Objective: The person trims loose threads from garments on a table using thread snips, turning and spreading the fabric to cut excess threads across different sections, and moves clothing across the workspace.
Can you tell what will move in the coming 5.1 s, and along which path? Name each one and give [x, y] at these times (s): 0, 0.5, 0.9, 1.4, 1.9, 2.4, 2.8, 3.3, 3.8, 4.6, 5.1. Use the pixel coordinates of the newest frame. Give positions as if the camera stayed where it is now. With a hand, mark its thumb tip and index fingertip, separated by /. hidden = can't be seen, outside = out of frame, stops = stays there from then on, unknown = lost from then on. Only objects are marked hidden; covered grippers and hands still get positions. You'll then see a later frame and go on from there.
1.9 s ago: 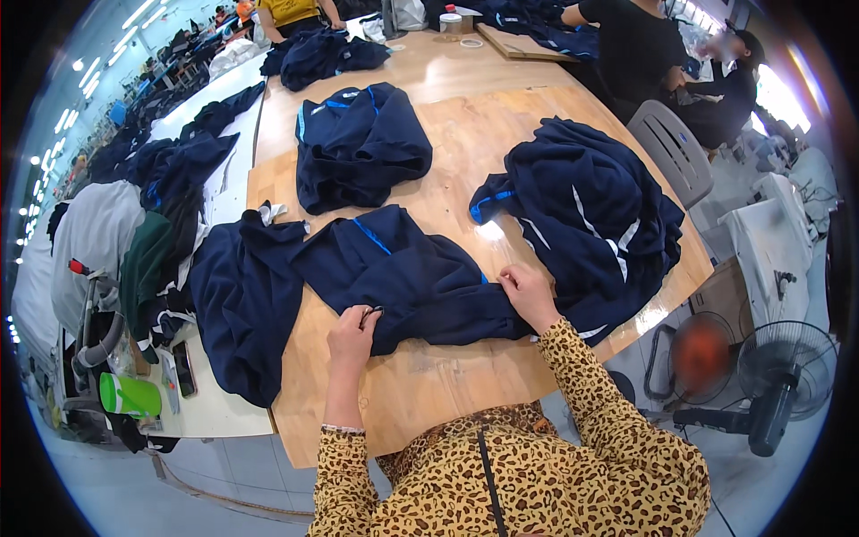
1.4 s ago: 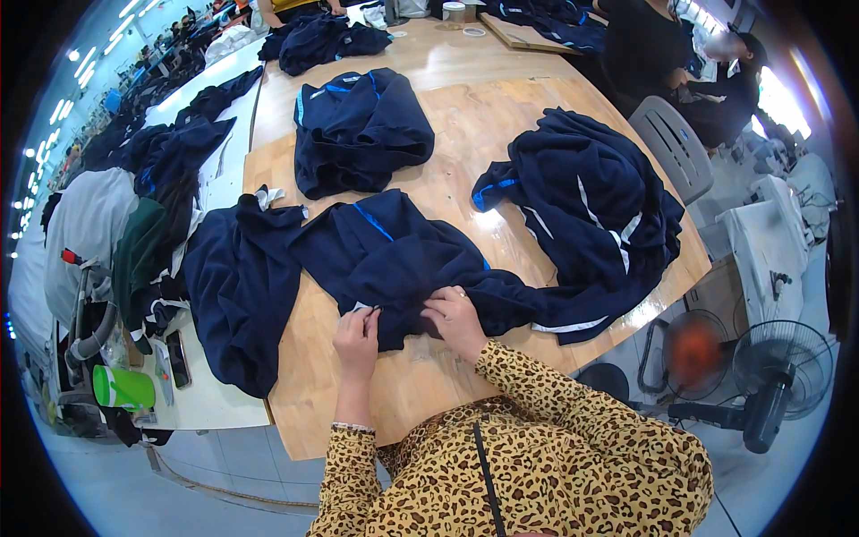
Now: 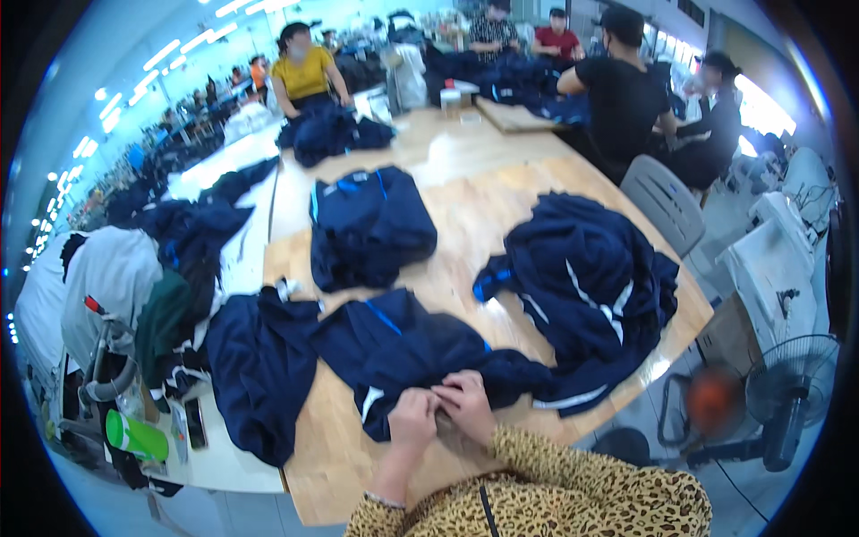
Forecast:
thread snips with red handle: [435, 405] [445, 422] [437, 428] [428, 412] [423, 399] [445, 412] [435, 413] [448, 421] [430, 416] [445, 411] [446, 409]
left hand: [433, 398]/[433, 400] [449, 417]/[447, 412] [448, 427]/[442, 416] [442, 410]/[443, 403] [435, 398]/[434, 386] [455, 409]/[454, 404] [442, 404]/[443, 405] [453, 416]/[452, 413] [447, 418]/[437, 399] [448, 424]/[433, 409] [449, 420]/[437, 406]
right hand: [440, 400]/[438, 389] [453, 412]/[448, 406] [463, 434]/[455, 428] [456, 421]/[457, 419] [447, 402]/[449, 397] [460, 406]/[463, 404] [478, 401]/[466, 386] [458, 414]/[451, 406] [465, 412]/[464, 410] [457, 393]/[457, 396] [458, 391]/[457, 395]

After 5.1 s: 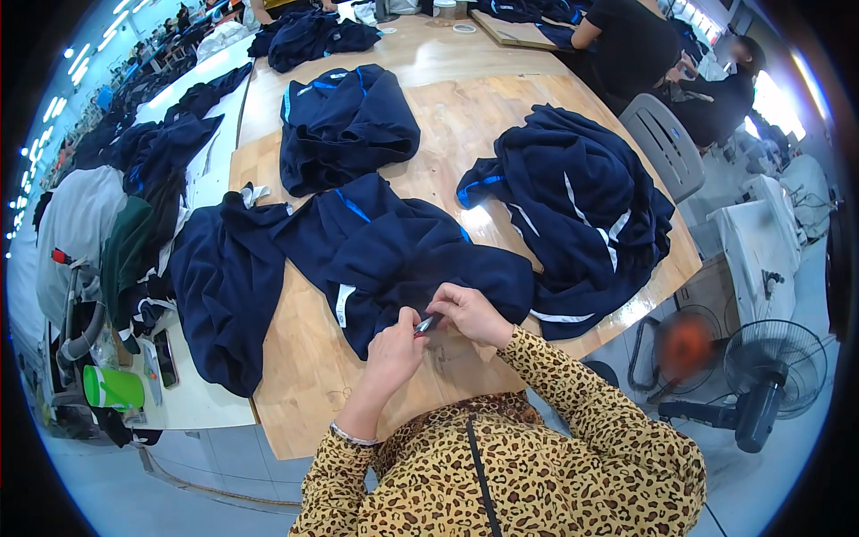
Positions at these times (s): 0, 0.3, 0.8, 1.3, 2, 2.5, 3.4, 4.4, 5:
thread snips with red handle: [421, 326] [384, 324] [401, 328] [388, 316] [388, 314] [305, 317] [418, 322] [376, 260] [357, 256]
left hand: [424, 338]/[412, 323] [405, 333]/[388, 308] [419, 329]/[413, 324] [411, 320]/[409, 319] [410, 318]/[408, 316] [328, 306]/[327, 304] [418, 323]/[413, 306] [391, 252]/[389, 254] [373, 249]/[378, 251]
right hand: [435, 306]/[434, 310] [472, 368]/[472, 364] [430, 320]/[432, 307] [441, 307]/[439, 308] [471, 287]/[471, 271] [470, 290]/[473, 276] [471, 306]/[462, 296] [450, 261]/[447, 258] [467, 253]/[470, 248]

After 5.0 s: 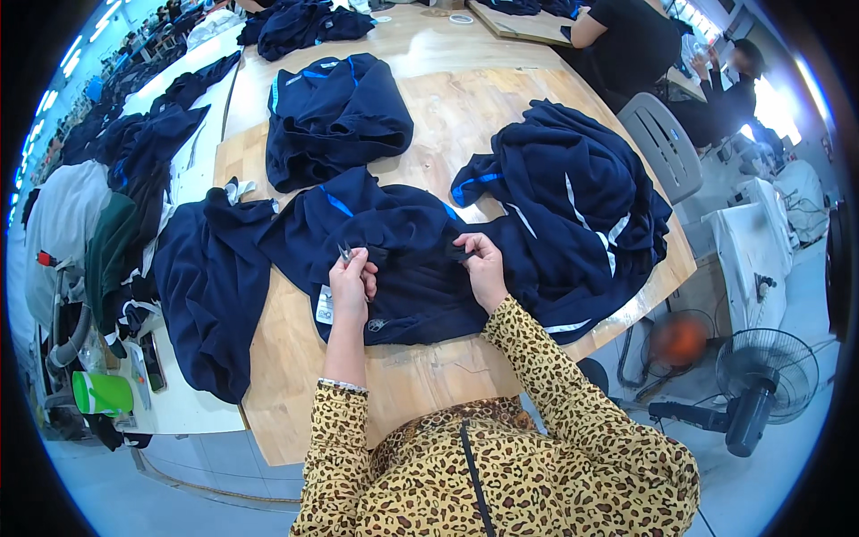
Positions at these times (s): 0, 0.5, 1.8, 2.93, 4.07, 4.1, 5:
thread snips with red handle: [346, 255] [362, 256] [415, 330] [413, 329] hidden hidden [416, 322]
left hand: [363, 248]/[368, 250] [379, 250]/[383, 249] [421, 334]/[416, 319] [421, 333]/[415, 319] [421, 330]/[421, 312] [420, 329]/[420, 311] [414, 330]/[407, 309]
right hand: [461, 252]/[464, 247] [425, 341]/[428, 320] [441, 327]/[439, 313] [441, 319]/[441, 313] [444, 318]/[446, 316] [444, 319]/[445, 316] [437, 327]/[440, 324]

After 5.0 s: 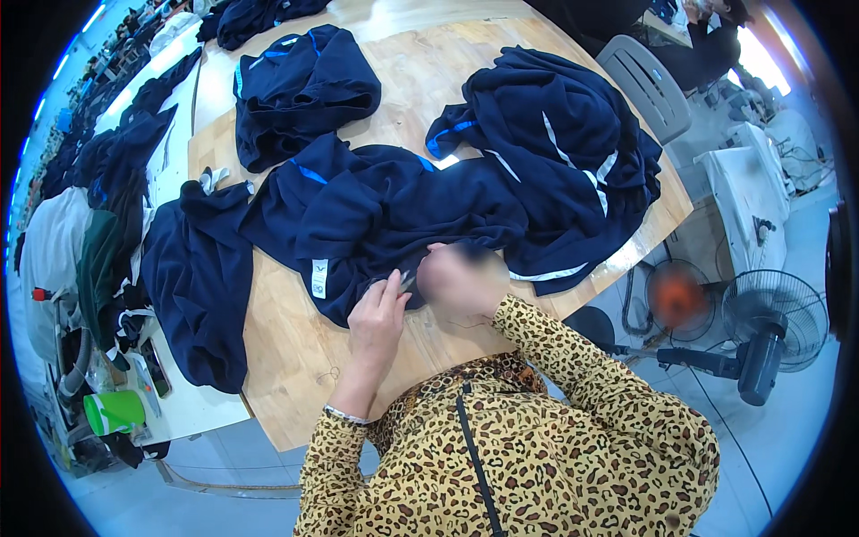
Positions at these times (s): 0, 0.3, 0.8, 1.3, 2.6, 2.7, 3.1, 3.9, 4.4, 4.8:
thread snips with red handle: [404, 283] [407, 292] [410, 289] [405, 288] [415, 303] [419, 323] [398, 311] [396, 298] [421, 288] [414, 294]
left hand: [403, 292]/[392, 271] [405, 307]/[401, 284] [407, 303]/[402, 280] [404, 301]/[398, 280] [405, 304]/[408, 293] [409, 316]/[413, 306] [405, 305]/[404, 296] [406, 288]/[403, 282] [411, 289]/[411, 286] [408, 296]/[410, 288]
right hand: [428, 287]/[430, 283] [426, 284]/[428, 282] [426, 286]/[428, 283] [426, 275]/[427, 274] [426, 291]/[419, 269] [426, 290]/[420, 269] [416, 278]/[416, 273] [432, 283]/[428, 266] [427, 290]/[422, 271] [423, 289]/[416, 276]

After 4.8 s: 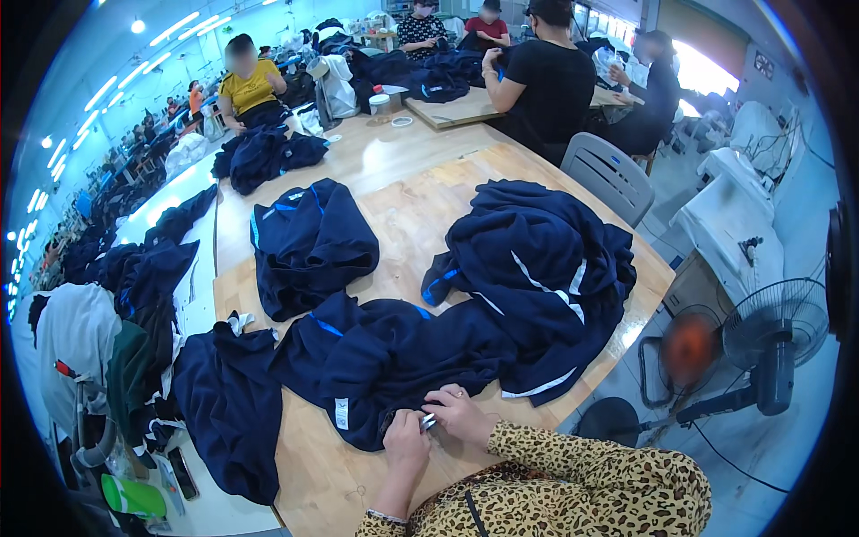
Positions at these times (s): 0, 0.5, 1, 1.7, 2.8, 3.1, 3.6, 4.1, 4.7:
thread snips with red handle: [427, 422] [432, 449] [408, 431] [416, 426] [407, 420] [412, 418] [416, 414] stops
left hand: [422, 424]/[423, 417] [434, 448]/[432, 443] [414, 430]/[408, 417] [420, 423]/[415, 421] [411, 430]/[397, 417] [416, 429]/[403, 419] [419, 426]/[407, 416] [420, 424]/[406, 416] [426, 423]/[410, 412]
right hand: [435, 417]/[427, 406] [429, 428]/[422, 414] [450, 420]/[443, 406] [438, 420]/[432, 406] [430, 408]/[428, 404] [429, 405]/[428, 402] stops

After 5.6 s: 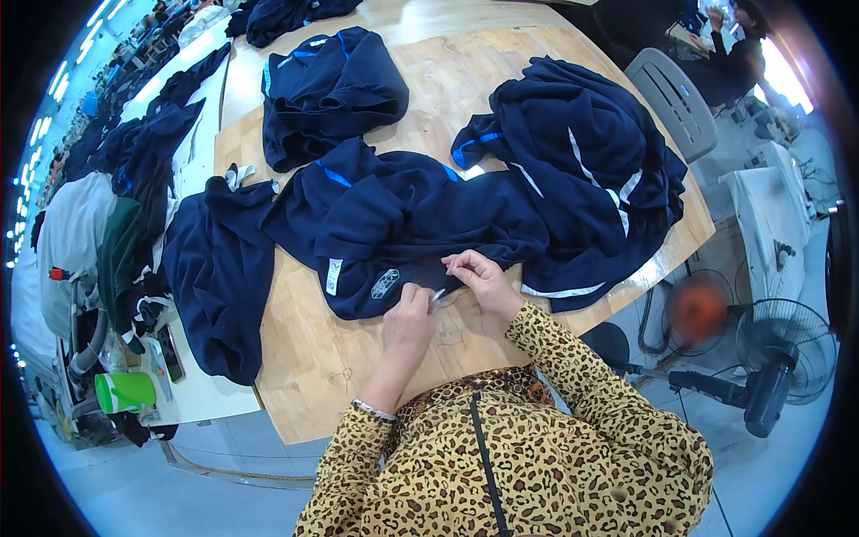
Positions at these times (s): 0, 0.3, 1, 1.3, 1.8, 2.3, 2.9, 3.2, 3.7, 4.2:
thread snips with red handle: [436, 298] [411, 341] [400, 303] [403, 303] [398, 297] [401, 304] [414, 311] [417, 307] [413, 311] [419, 307]
left hand: [429, 305]/[428, 294] [431, 338]/[432, 326] [413, 300]/[408, 291] [412, 298]/[407, 289] [410, 293]/[404, 286] [411, 315]/[394, 290] [417, 325]/[407, 309] [420, 319]/[410, 305] [418, 319]/[401, 304] [425, 315]/[409, 297]
right hand: [454, 270]/[453, 273] [448, 285]/[448, 282] [432, 296]/[434, 293] [429, 289]/[434, 286] [433, 298]/[435, 295] [438, 293]/[437, 295] [434, 305]/[434, 302] [433, 305]/[433, 302] [434, 283]/[432, 283] [432, 290]/[430, 288]

